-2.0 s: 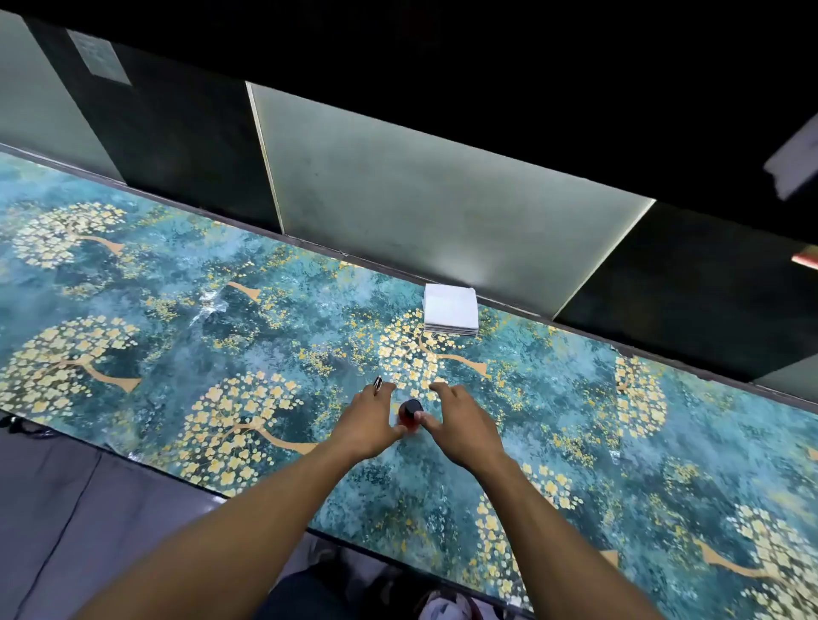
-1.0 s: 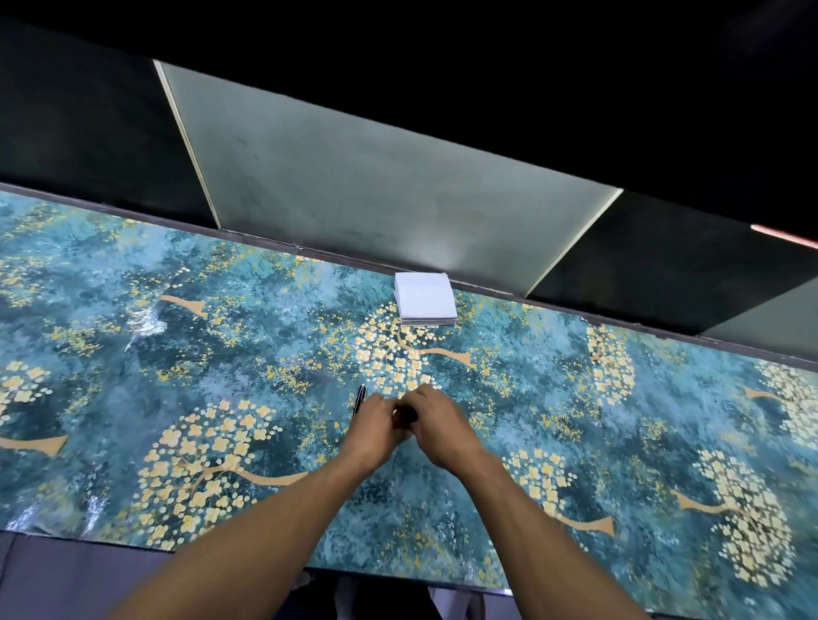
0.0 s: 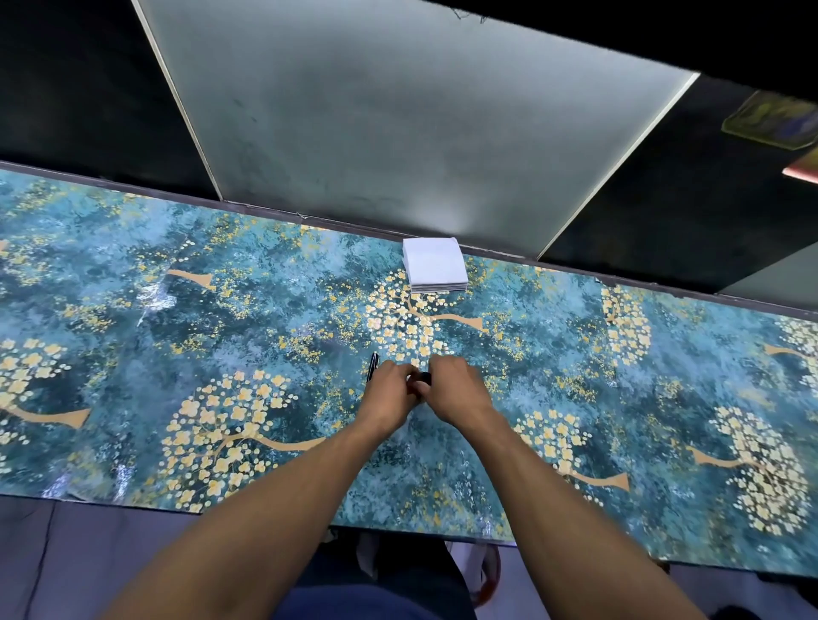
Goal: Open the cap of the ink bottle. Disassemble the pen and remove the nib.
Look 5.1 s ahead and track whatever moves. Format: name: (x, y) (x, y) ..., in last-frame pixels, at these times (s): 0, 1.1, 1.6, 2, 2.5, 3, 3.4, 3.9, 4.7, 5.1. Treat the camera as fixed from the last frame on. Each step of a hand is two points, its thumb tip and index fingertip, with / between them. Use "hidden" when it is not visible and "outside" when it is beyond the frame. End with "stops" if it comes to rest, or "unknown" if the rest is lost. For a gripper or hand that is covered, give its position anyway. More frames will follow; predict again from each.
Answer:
black ink bottle cap: (423, 377) (422, 377) (445, 366) (453, 402) (451, 405) (451, 405) hidden hidden hidden hidden
black pen cap: (372, 367) (372, 367) (372, 367) (372, 367) (372, 367) (375, 369) (368, 360) (360, 349) (345, 373) (340, 382)
black pen barrel: hidden hidden hidden hidden (364, 417) (362, 398) (356, 417) (353, 426) (328, 438) (337, 417)
black pen grip section: hidden hidden hidden hidden hidden hidden hidden hidden (326, 383) (335, 364)
left hand: (418, 396)/(420, 385) (417, 393)/(421, 385) (427, 399)/(420, 379) (423, 396)/(415, 368) (380, 394)/(361, 385) (366, 401)/(358, 407) (365, 399)/(359, 405) (365, 405)/(353, 414) (334, 412)/(327, 422) (345, 391)/(339, 402)
right hand: (418, 383)/(434, 378) (414, 377)/(436, 370) (445, 376)/(444, 365) (452, 412)/(458, 389) (463, 365)/(460, 332) (400, 339)/(406, 328) (359, 355)/(376, 363) (356, 341)/(371, 352) (352, 360)/(358, 359) (334, 339)/(343, 353)

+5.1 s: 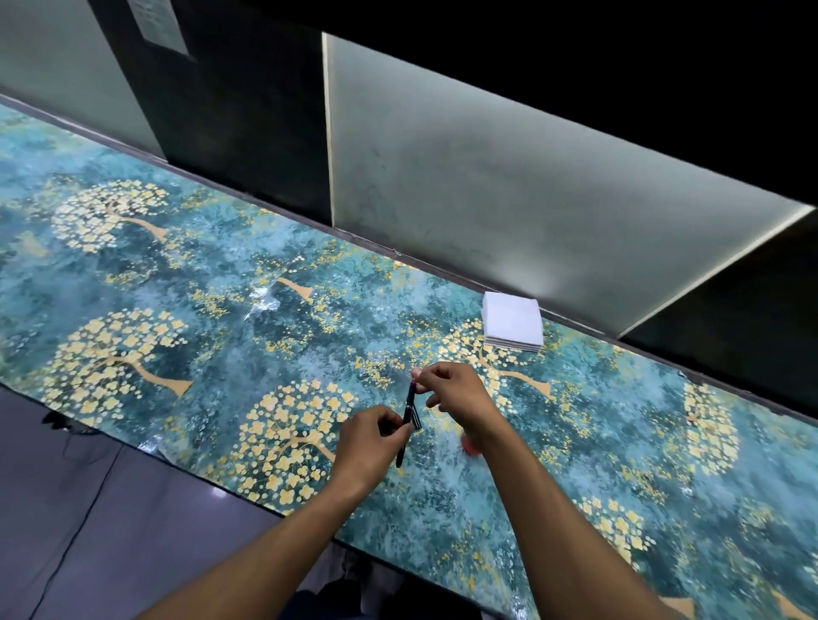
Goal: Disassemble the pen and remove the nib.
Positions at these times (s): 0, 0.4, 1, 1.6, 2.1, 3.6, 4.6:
black pen barrel: (403, 446) (418, 451) (415, 452) (407, 456) (406, 453) (447, 422) (426, 448)
black pen grip section: (410, 395) (426, 405) (424, 404) (433, 394) (422, 411) hidden (421, 414)
left hand: (414, 423)/(407, 432) (429, 430)/(424, 437) (426, 430)/(422, 433) (418, 435)/(411, 444) (411, 431)/(406, 440) (416, 412)/(419, 409) (390, 404)/(383, 396)
right hand: (415, 371)/(419, 387) (424, 394)/(429, 389) (420, 388)/(428, 377) (438, 389)/(435, 380) (426, 392)/(427, 383) (439, 422)/(446, 426) (431, 452)/(438, 458)

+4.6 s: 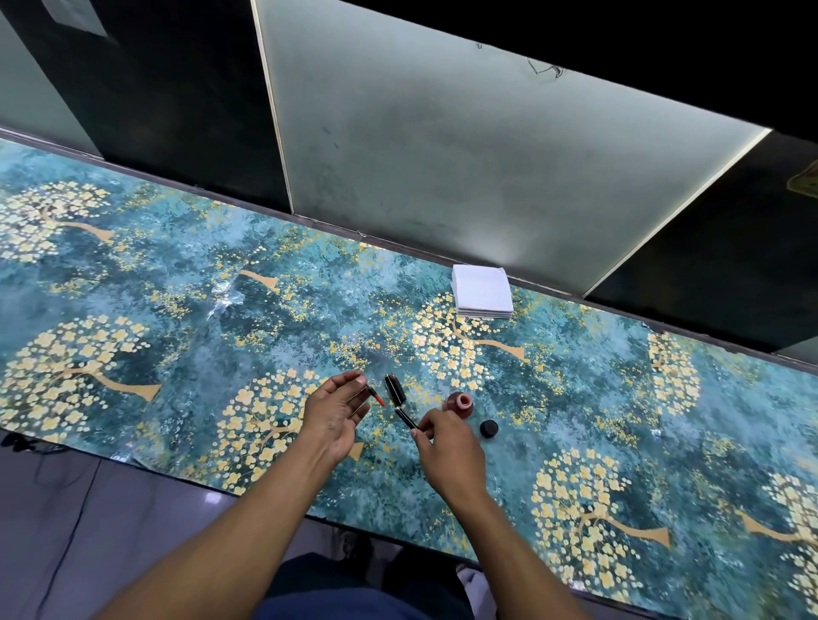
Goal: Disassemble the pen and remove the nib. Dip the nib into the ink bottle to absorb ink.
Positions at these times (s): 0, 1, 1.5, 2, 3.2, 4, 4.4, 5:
black pen barrel: (408, 421) (385, 432) stops
pen nib unit with red feed: (373, 394) (460, 413) (474, 413) (471, 417) (471, 413) stops
left hand: (368, 382)/(360, 375) (460, 409)/(463, 412) (475, 411)/(478, 418) (476, 408)/(477, 418) (476, 404)/(478, 413) stops
right hand: (413, 424)/(420, 429) (470, 423)/(465, 437) (488, 422)/(480, 440) (486, 414)/(479, 430) (480, 406)/(482, 405) (481, 397)/(485, 400) stops

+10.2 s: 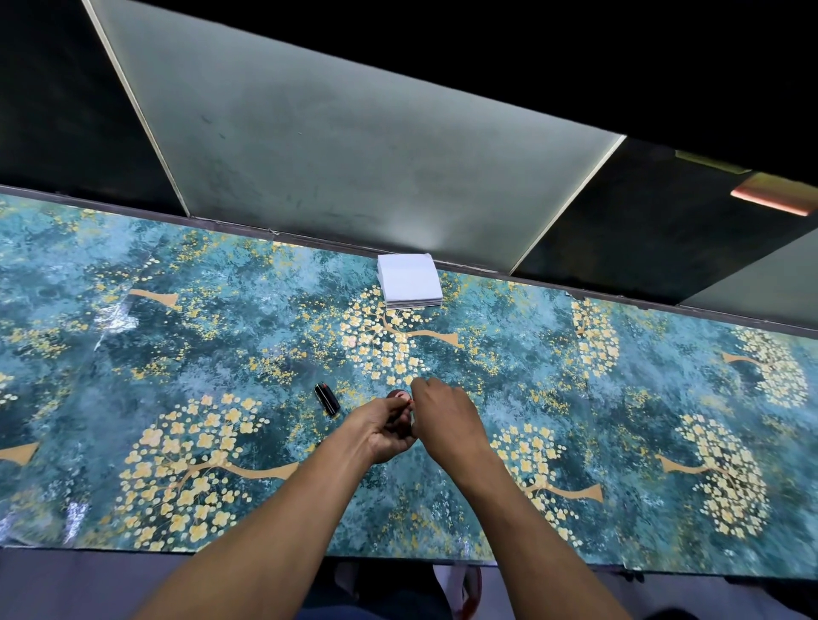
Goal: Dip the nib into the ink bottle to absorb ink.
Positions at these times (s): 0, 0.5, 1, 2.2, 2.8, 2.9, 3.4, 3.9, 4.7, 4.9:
left hand: (410, 403)/(410, 410) (409, 403)/(407, 410) (410, 404)/(410, 407) (410, 404)/(409, 409) (411, 404)/(409, 409) (413, 404)/(412, 409) (411, 404)/(411, 410) (412, 405)/(415, 411) (418, 413)/(419, 421) (422, 419)/(419, 421)
right hand: (418, 405)/(417, 391) (414, 401)/(417, 390) (418, 399)/(421, 394) (417, 401)/(421, 404) (419, 392)/(423, 403) (419, 389)/(424, 403) (418, 397)/(423, 404) (418, 397)/(423, 412) (421, 411)/(429, 424) (419, 417)/(427, 429)

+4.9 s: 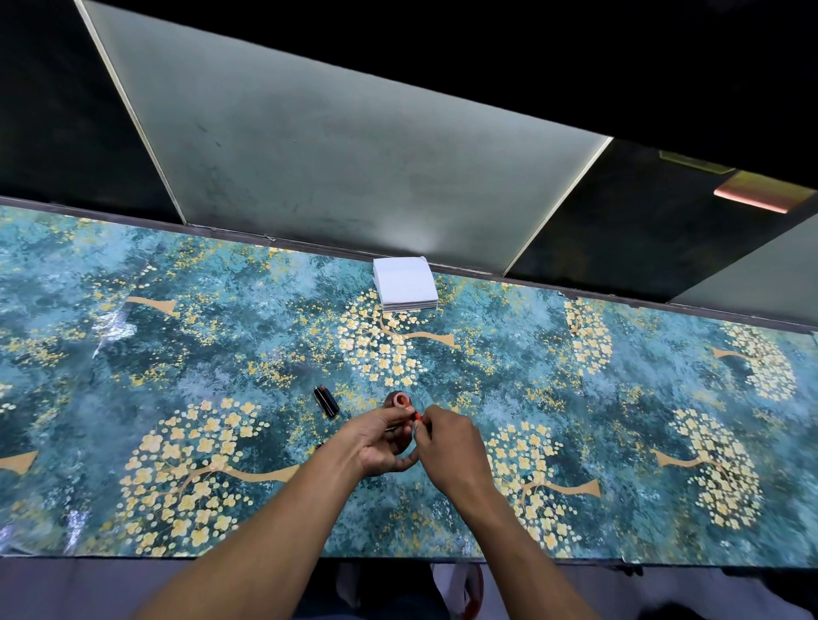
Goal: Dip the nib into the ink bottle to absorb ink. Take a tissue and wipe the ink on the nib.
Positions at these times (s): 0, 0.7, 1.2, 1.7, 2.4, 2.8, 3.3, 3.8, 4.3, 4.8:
pen nib unit with red feed: (413, 415) (398, 410) (386, 409) (377, 390) (354, 383) (360, 382) (357, 390) stops
left hand: (420, 418)/(417, 420) (400, 416)/(401, 423) (388, 411)/(387, 419) (375, 400)/(375, 397) (351, 389)/(354, 393) (357, 389)/(359, 390) (355, 398)/(356, 400) stops
right hand: (418, 415)/(426, 428) (424, 399)/(430, 429) (427, 389)/(431, 418) (415, 315)/(416, 323) (400, 290)/(394, 288) (391, 304)/(396, 301) (390, 310)/(377, 292) (390, 304)/(396, 295) (401, 309)/(403, 287) (427, 277)/(431, 264)

